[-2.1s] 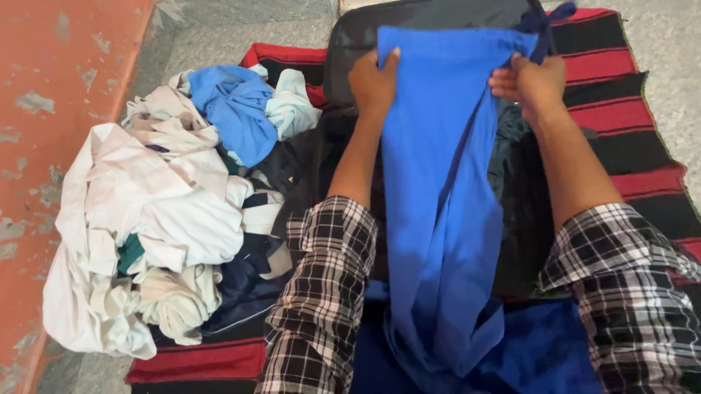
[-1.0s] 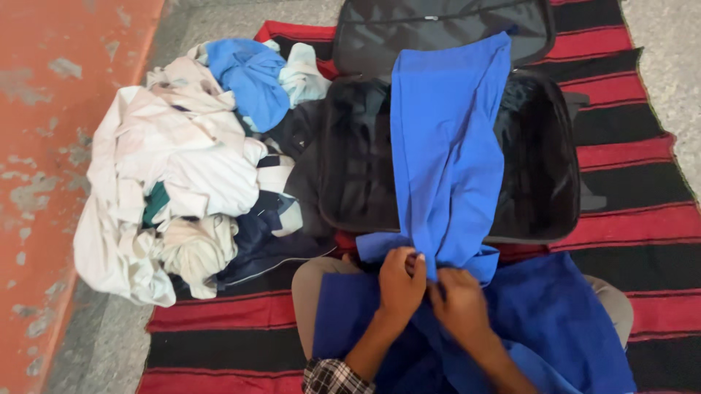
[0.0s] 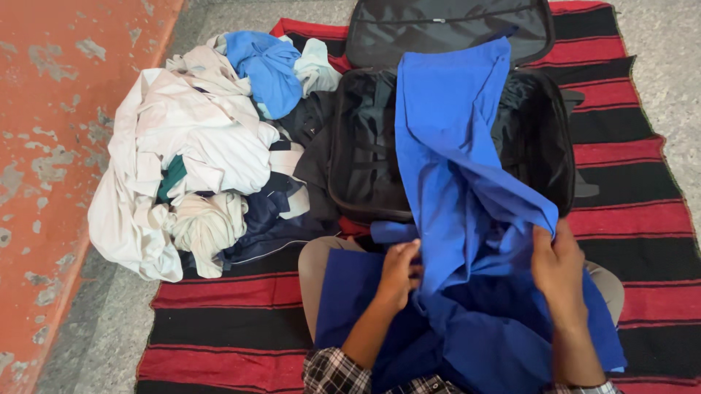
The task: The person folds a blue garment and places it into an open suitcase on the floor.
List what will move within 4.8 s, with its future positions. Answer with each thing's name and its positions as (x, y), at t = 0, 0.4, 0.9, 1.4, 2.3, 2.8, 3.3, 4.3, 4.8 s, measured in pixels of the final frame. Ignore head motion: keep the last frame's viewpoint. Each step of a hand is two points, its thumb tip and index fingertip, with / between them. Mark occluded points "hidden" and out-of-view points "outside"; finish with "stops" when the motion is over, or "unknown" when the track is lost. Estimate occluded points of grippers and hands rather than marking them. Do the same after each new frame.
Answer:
bright blue trousers: (462, 208) (461, 212) (455, 226) (448, 233) (456, 238) (451, 239) (447, 244) (468, 220) (466, 219)
left hand: (418, 248)/(416, 250) (426, 267)/(415, 274) (424, 260)/(434, 262) (410, 253)/(417, 250) (406, 263)/(411, 251) (411, 266)/(417, 269) (403, 269)/(412, 267) (443, 279)/(449, 261) (459, 313)/(460, 289)
right hand: (537, 225)/(540, 222) (525, 248)/(532, 226) (442, 301)/(454, 268) (468, 252)/(463, 246) (504, 255)/(496, 239) (480, 266)/(486, 254) (476, 292)/(478, 278) (501, 247)/(491, 220) (498, 282)/(508, 270)

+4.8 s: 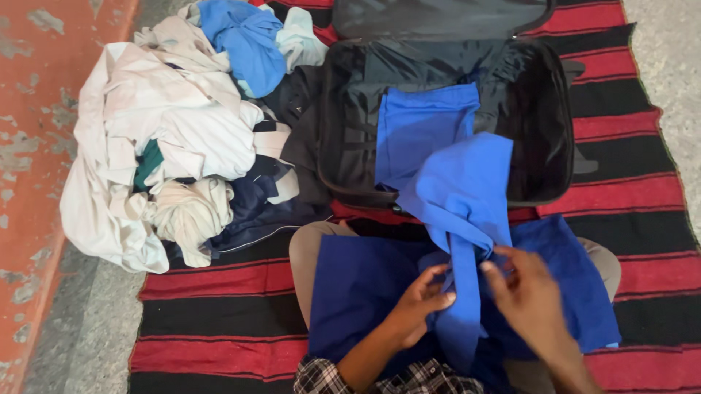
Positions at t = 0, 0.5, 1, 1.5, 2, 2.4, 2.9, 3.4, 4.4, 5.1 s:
bright blue trousers: (458, 202) (458, 205) (462, 208) (473, 213) (470, 212) (466, 219) (465, 215) (445, 222) (446, 223) (437, 208)
left hand: (452, 298)/(453, 273) (458, 328)/(441, 284) (468, 346)/(451, 296) (462, 316)/(447, 303) (500, 382)/(504, 359) (459, 309)/(440, 310) (430, 298)/(428, 290) (414, 291)/(424, 304) (428, 316)/(437, 295) (386, 295)/(382, 296)
right hand: (491, 266)/(501, 253) (493, 251)/(504, 243) (604, 230)/(615, 232) (512, 301)/(507, 275) (608, 250)/(620, 248) (501, 298)/(508, 291) (565, 275)/(570, 263) (430, 339)/(433, 304) (454, 300)/(425, 279) (447, 228)/(450, 199)

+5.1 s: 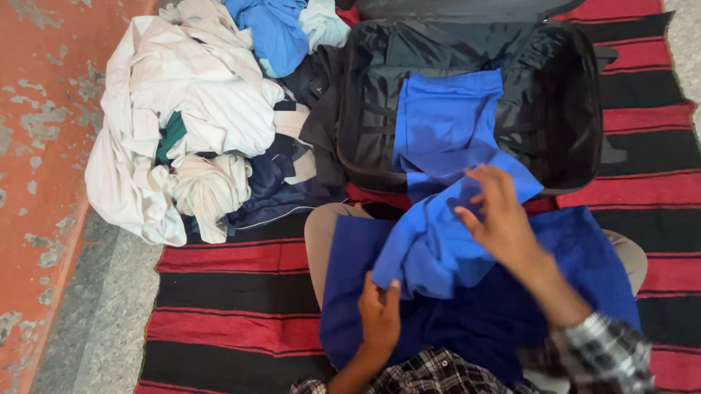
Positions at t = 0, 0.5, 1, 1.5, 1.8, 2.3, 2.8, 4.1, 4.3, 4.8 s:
bright blue trousers: (455, 197) (453, 196) (447, 200) (459, 206) (460, 210) (457, 209) (456, 197) (459, 199) (468, 216) (458, 231)
left hand: (397, 281)/(393, 282) (377, 278)/(372, 277) (357, 284)/(362, 282) (442, 329)/(439, 331) (438, 318)/(444, 324) (427, 318)/(425, 327) (392, 272)/(406, 284) (359, 252)/(372, 261) (371, 281)/(374, 297) (389, 368)/(371, 361)
right hand: (463, 217)/(469, 188) (433, 282)/(441, 262) (480, 268)/(482, 266) (485, 296)/(507, 258) (509, 269)/(512, 257) (437, 354)/(434, 323) (501, 293)/(486, 263) (509, 290)/(500, 265) (578, 317)/(573, 288) outside/(526, 368)

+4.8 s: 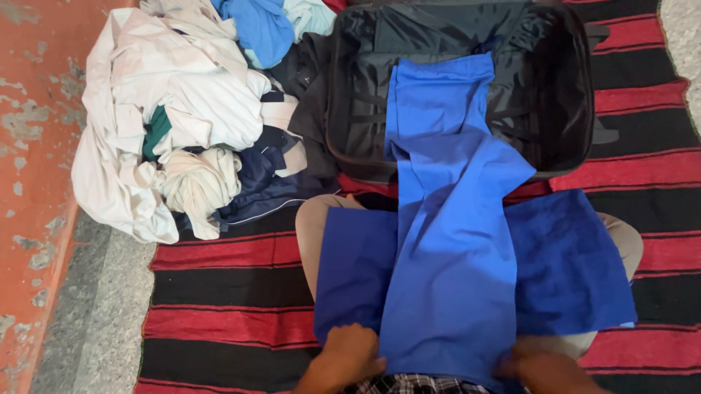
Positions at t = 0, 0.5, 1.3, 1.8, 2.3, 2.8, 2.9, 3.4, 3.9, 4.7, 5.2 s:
bright blue trousers: (455, 219) (460, 215) (457, 209) (453, 204) (457, 206) (451, 210) (453, 213) (459, 192) (448, 205) (468, 199) (460, 221)
left hand: (387, 356)/(369, 350) (431, 201)/(414, 193) (420, 170)/(406, 179) (391, 186)/(389, 189) (389, 220)/(375, 217) (397, 160)/(384, 154) (394, 156)/(388, 148) (403, 145)/(405, 128) (381, 201)/(389, 193) (390, 206)/(400, 194) (379, 207)/(378, 198)
right hand: (556, 382)/(523, 354) (510, 189)/(511, 188) (509, 184)/(504, 182) (507, 196)/(497, 197) (545, 219)/(543, 217) (499, 170)/(507, 173) (503, 166)/(504, 168) (514, 146)/(502, 144) (503, 201)/(499, 198) (538, 216)/(537, 187) (536, 166)/(546, 150)

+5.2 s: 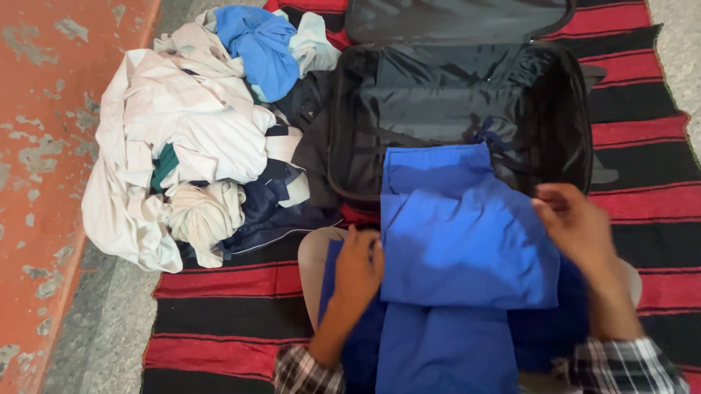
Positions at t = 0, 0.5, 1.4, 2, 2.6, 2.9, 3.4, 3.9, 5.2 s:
bright blue trousers: (460, 257) (455, 249) (459, 228) (463, 241) (468, 246) (473, 242) (465, 249) (489, 199) (459, 234)
left hand: (380, 244)/(378, 235) (392, 179)/(384, 181) (399, 156)/(381, 147) (408, 181)/(392, 138) (399, 215)/(389, 168) (388, 204)/(385, 169) (384, 213)/(378, 193) (373, 102)/(372, 98) (410, 175)/(414, 172)
right hand: (532, 203)/(541, 187) (469, 220)/(473, 198) (510, 159)/(502, 168) (504, 191)/(496, 183) (549, 242)/(537, 212) (567, 215)/(565, 195) (568, 231)/(575, 213) (611, 118)/(625, 101) (510, 181)/(502, 177)

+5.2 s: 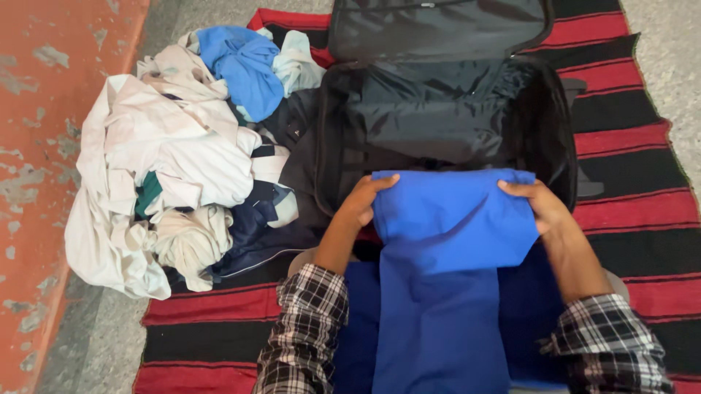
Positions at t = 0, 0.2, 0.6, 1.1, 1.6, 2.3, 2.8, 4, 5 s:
bright blue trousers: (451, 241) (448, 232) (454, 231) (453, 252) (454, 245) (491, 162) (497, 47) (446, 161) (469, 157)
left hand: (400, 183)/(404, 179) (404, 224)/(407, 185) (393, 198)/(396, 183) (402, 224)/(381, 181) (400, 223)/(398, 188) (394, 153)/(388, 126) (390, 70)/(394, 41) (394, 186)/(386, 167) (430, 179)/(435, 149)
right hand: (501, 186)/(492, 181) (502, 202)/(491, 189) (528, 198)/(514, 189) (514, 219)/(537, 180) (518, 236)/(527, 184) (579, 151)/(589, 119) (609, 48)/(632, 10) (496, 182)/(501, 170) (504, 170)/(522, 135)

